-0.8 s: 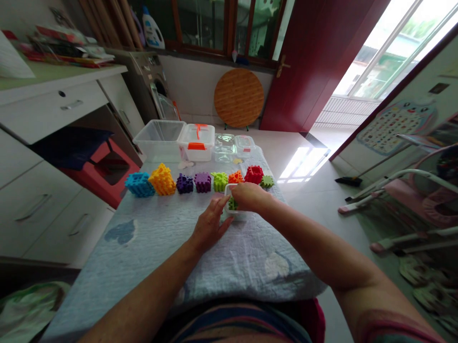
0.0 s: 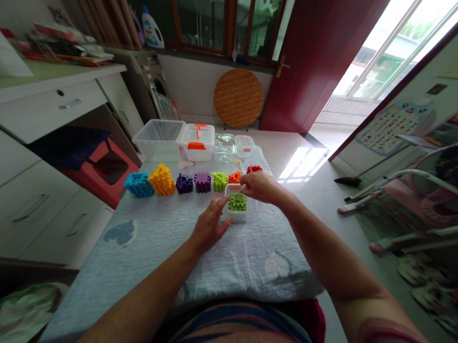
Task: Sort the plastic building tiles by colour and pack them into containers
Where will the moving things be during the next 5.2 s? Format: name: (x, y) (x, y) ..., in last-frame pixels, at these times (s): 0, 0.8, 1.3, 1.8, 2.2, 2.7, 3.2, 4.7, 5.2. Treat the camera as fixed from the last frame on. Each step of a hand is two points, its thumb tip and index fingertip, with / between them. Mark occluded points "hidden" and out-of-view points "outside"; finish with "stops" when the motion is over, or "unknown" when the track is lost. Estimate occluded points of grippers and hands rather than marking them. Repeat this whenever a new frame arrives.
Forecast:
stack of green tiles: hidden (264, 182) (273, 180) (236, 199) (235, 202) (235, 199) (238, 199) (259, 161) (259, 161)
small clear square container: (236, 204) (240, 202) (241, 203) (237, 204) (237, 204) (238, 206) (238, 205) (279, 190) (277, 186)
left hand: (230, 218)/(230, 197) (230, 218)/(231, 197) (230, 218)/(230, 197) (230, 219)/(230, 197) (230, 219)/(231, 198) (229, 219)/(231, 197) (230, 219)/(231, 198) (274, 220)/(276, 202) (249, 219)/(254, 209)
right hand: (243, 189)/(243, 188) (266, 188)/(261, 178) (272, 189)/(269, 180) (241, 208)/(235, 197) (242, 212)/(234, 201) (238, 206)/(231, 194) (241, 202)/(233, 193) (296, 193)/(291, 188) (293, 187)/(288, 183)

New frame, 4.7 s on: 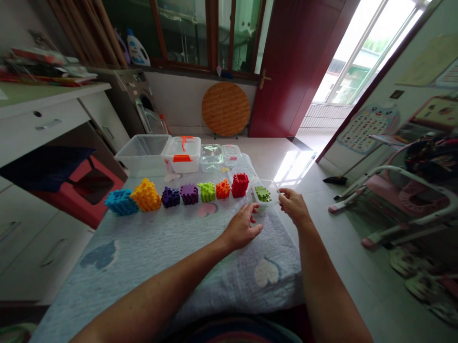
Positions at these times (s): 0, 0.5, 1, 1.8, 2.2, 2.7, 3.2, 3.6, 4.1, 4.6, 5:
small clear square container: (264, 196) (263, 192) (260, 178) (248, 171) stops
clear container with pink latches: (231, 155) (231, 155) (231, 155) (231, 155) (231, 155) (231, 155) (231, 155) (230, 154) (230, 154) (231, 141) (218, 193)
clear lid with handle: (231, 151) (231, 151) (231, 151) (231, 151) (231, 151) (231, 151) (231, 151) (230, 149) (230, 149) (232, 138) (219, 189)
left hand: (260, 227)/(261, 208) (237, 228)/(241, 217) (232, 229)/(237, 226) (231, 217)/(237, 210) (233, 216)/(237, 211) (231, 215)/(235, 212) (231, 216)/(234, 212) (230, 217)/(234, 212) (230, 217)/(234, 212) (230, 215)/(234, 211) (198, 208)/(203, 204)
right hand: (279, 197)/(276, 193) (278, 192)/(274, 188) (272, 177)/(270, 174) (260, 170)/(257, 168) (259, 167)/(257, 167) (241, 157)/(239, 155) (226, 159)/(235, 153) (226, 160)/(232, 152) (230, 161)/(233, 153) (235, 158)/(236, 147) (237, 212)/(229, 196)

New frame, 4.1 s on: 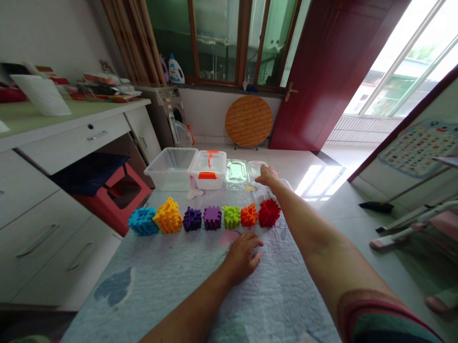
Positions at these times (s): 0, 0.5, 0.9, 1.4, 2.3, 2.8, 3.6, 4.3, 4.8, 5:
clear container with pink latches: (257, 171) (265, 162) (251, 228) (236, 258) (237, 261) (233, 262) (232, 265) stops
clear lid with handle: (257, 167) (267, 159) (253, 226) (236, 256) (238, 261) (234, 263) (232, 271) (230, 267) (230, 275) (229, 273)
left hand: (259, 255)/(264, 249) (259, 253)/(264, 249) (225, 244)/(230, 238) (219, 251)/(215, 244) (210, 259)/(212, 253) (205, 264)/(213, 252) unknown
right hand: (257, 180)/(261, 171) (271, 184)/(273, 171) (278, 264)/(269, 241) (269, 279)/(250, 256) (260, 254)/(256, 252) (258, 253)/(257, 254) (255, 256)/(253, 250) (241, 257)/(237, 253) (242, 261)/(238, 257) (241, 265)/(234, 260)

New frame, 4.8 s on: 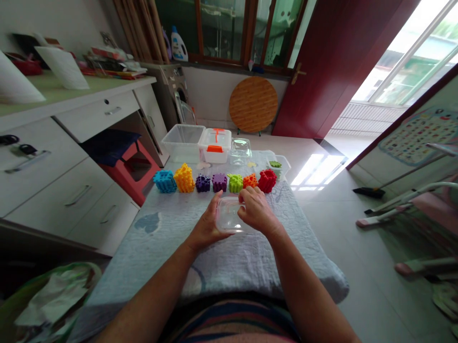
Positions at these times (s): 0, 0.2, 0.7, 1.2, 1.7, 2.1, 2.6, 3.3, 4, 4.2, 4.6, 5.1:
clear lid with handle: (235, 208) (234, 205) (269, 187) (279, 209) (272, 209) stops
stack of red tiles: (268, 175) (268, 175) (268, 175) (268, 175) (267, 175) (267, 175) (267, 175) (267, 175) (268, 174) (270, 172) (233, 202) (225, 209)
left hand: (237, 234)/(222, 191) (236, 232)/(221, 191) (234, 230)/(220, 191) (231, 226)/(219, 191) stops
right hand: (243, 207)/(240, 204) (242, 209)/(238, 205) (270, 193)/(264, 192) (278, 211)/(280, 216) (262, 179)/(277, 169) (262, 179)/(276, 170) (264, 179)/(275, 171) (262, 179)/(275, 171) (264, 178)/(275, 169) (264, 176)/(274, 166) (232, 213)/(230, 199) (227, 221)/(221, 208)

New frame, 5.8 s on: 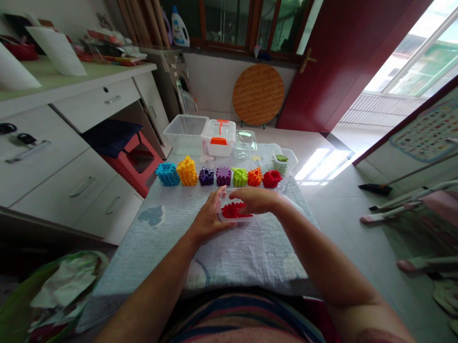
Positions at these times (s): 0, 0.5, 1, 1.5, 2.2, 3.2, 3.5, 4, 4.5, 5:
stack of red tiles: (272, 176) (272, 176) (272, 176) (272, 176) (269, 177) (231, 207) (227, 207) (240, 203) (242, 207) (249, 208)
right hand: (241, 211)/(230, 203) (239, 207)/(237, 206) (235, 206)/(230, 201) (239, 201)/(232, 196) (271, 187)/(265, 173) (237, 214)/(229, 203) (229, 213)/(223, 200) (246, 210)/(239, 200) (245, 210)/(242, 201) (260, 195)/(254, 189)

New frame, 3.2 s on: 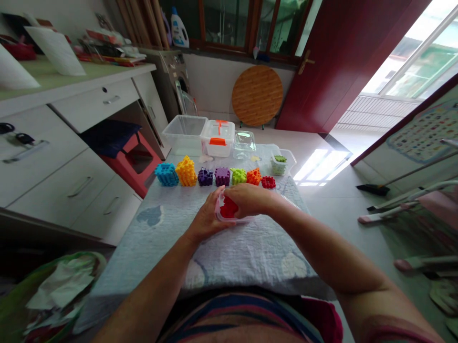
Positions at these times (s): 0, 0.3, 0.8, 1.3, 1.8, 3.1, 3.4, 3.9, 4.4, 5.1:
stack of red tiles: (229, 207) (226, 207) (238, 204) (241, 207) (247, 208) (247, 208) (247, 208) hidden hidden hidden
stack of red tiles: (268, 182) (268, 182) (268, 182) (268, 182) hidden (267, 182) (268, 183) (231, 204) (245, 200) (247, 206)
right hand: (235, 214)/(228, 203) (227, 213)/(221, 200) (244, 210)/(238, 200) (243, 210)/(241, 201) (258, 196)/(252, 189) (269, 188)/(263, 178) (271, 188)/(269, 182) (233, 213)/(230, 200) (245, 208)/(239, 196) (248, 212)/(243, 202)

